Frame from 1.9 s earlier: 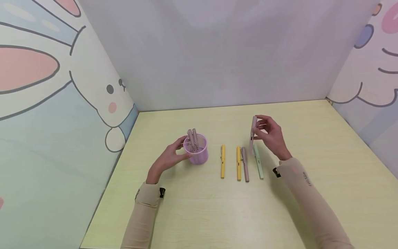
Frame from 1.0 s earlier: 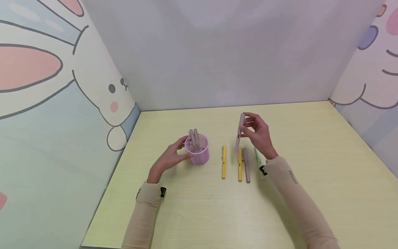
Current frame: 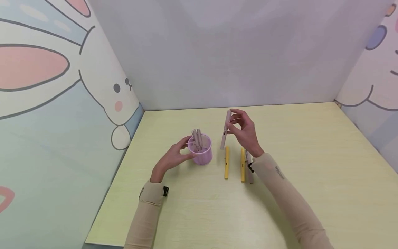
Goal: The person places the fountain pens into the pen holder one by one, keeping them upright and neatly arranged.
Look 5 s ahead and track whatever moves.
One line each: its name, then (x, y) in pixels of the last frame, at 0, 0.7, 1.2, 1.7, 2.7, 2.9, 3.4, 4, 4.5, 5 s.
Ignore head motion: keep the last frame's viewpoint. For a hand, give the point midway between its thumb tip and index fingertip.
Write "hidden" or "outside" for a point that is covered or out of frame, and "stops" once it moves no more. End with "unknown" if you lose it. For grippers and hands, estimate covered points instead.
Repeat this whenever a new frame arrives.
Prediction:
mauve fountain pen: (226, 130) (214, 128) (211, 128) (206, 134) (205, 143) stops
right hand: (229, 117) (218, 116) (214, 116) (209, 123) (228, 122) (234, 121) (249, 124) (258, 131) (263, 136) (265, 143)

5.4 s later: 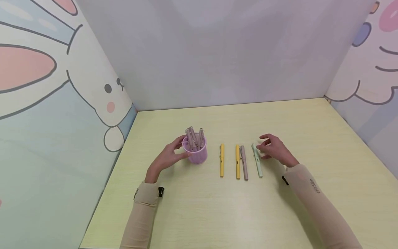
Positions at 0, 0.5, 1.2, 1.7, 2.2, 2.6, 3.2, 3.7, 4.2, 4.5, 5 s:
mint green fountain pen: (257, 160) (257, 160) (257, 160) (257, 160) (256, 163) (256, 163) (256, 163) (256, 163) (255, 158) (255, 154) (251, 146)
right hand: (260, 144) (258, 146) (256, 149) (255, 150) (256, 150) (256, 150) (255, 152) (256, 151) (257, 145) (257, 141) (254, 132)

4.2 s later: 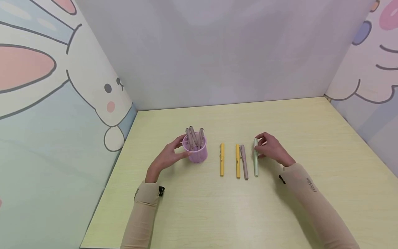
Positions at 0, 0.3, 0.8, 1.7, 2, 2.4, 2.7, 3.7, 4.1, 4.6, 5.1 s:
mint green fountain pen: (256, 158) (255, 153) (251, 145) (240, 137) (234, 135) (227, 132) (222, 131) (211, 129) (209, 127) (205, 132) (201, 138)
right hand: (257, 144) (257, 140) (255, 131) (245, 124) (238, 121) (232, 118) (227, 118) (216, 115) (215, 114) (209, 119) (207, 124)

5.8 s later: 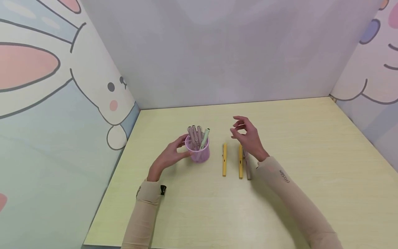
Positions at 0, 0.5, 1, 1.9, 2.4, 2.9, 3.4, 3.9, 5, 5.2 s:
mauve fountain pen: (248, 163) (248, 163) (248, 163) (248, 163) (248, 163) (247, 163) (246, 163) (247, 164) (249, 158) (248, 155)
right hand: (233, 124) (246, 129) (251, 136) (251, 148) (248, 150) (245, 152) (244, 153) (245, 153) (251, 145) (250, 143)

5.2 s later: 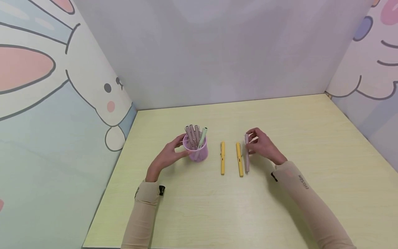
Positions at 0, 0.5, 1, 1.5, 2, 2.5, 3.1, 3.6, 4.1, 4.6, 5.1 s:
mauve fountain pen: (246, 153) (244, 146) (242, 142) (238, 137) (232, 133) (223, 131) (214, 128) (210, 127) (203, 136) (203, 142) (203, 142)
right hand: (248, 141) (247, 133) (245, 128) (242, 124) (236, 121) (228, 119) (220, 117) (217, 116) (209, 123) (219, 122) (232, 120)

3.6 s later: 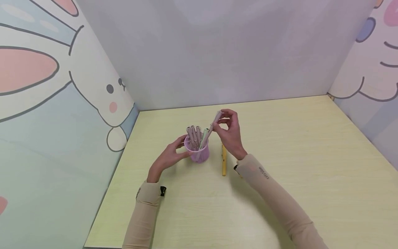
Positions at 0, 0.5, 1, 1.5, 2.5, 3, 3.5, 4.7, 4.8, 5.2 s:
mauve fountain pen: (211, 128) (204, 137) (205, 143) stops
right hand: (218, 118) (210, 124) (220, 123) (233, 122) (247, 128) (250, 131) (250, 135) (247, 144) stops

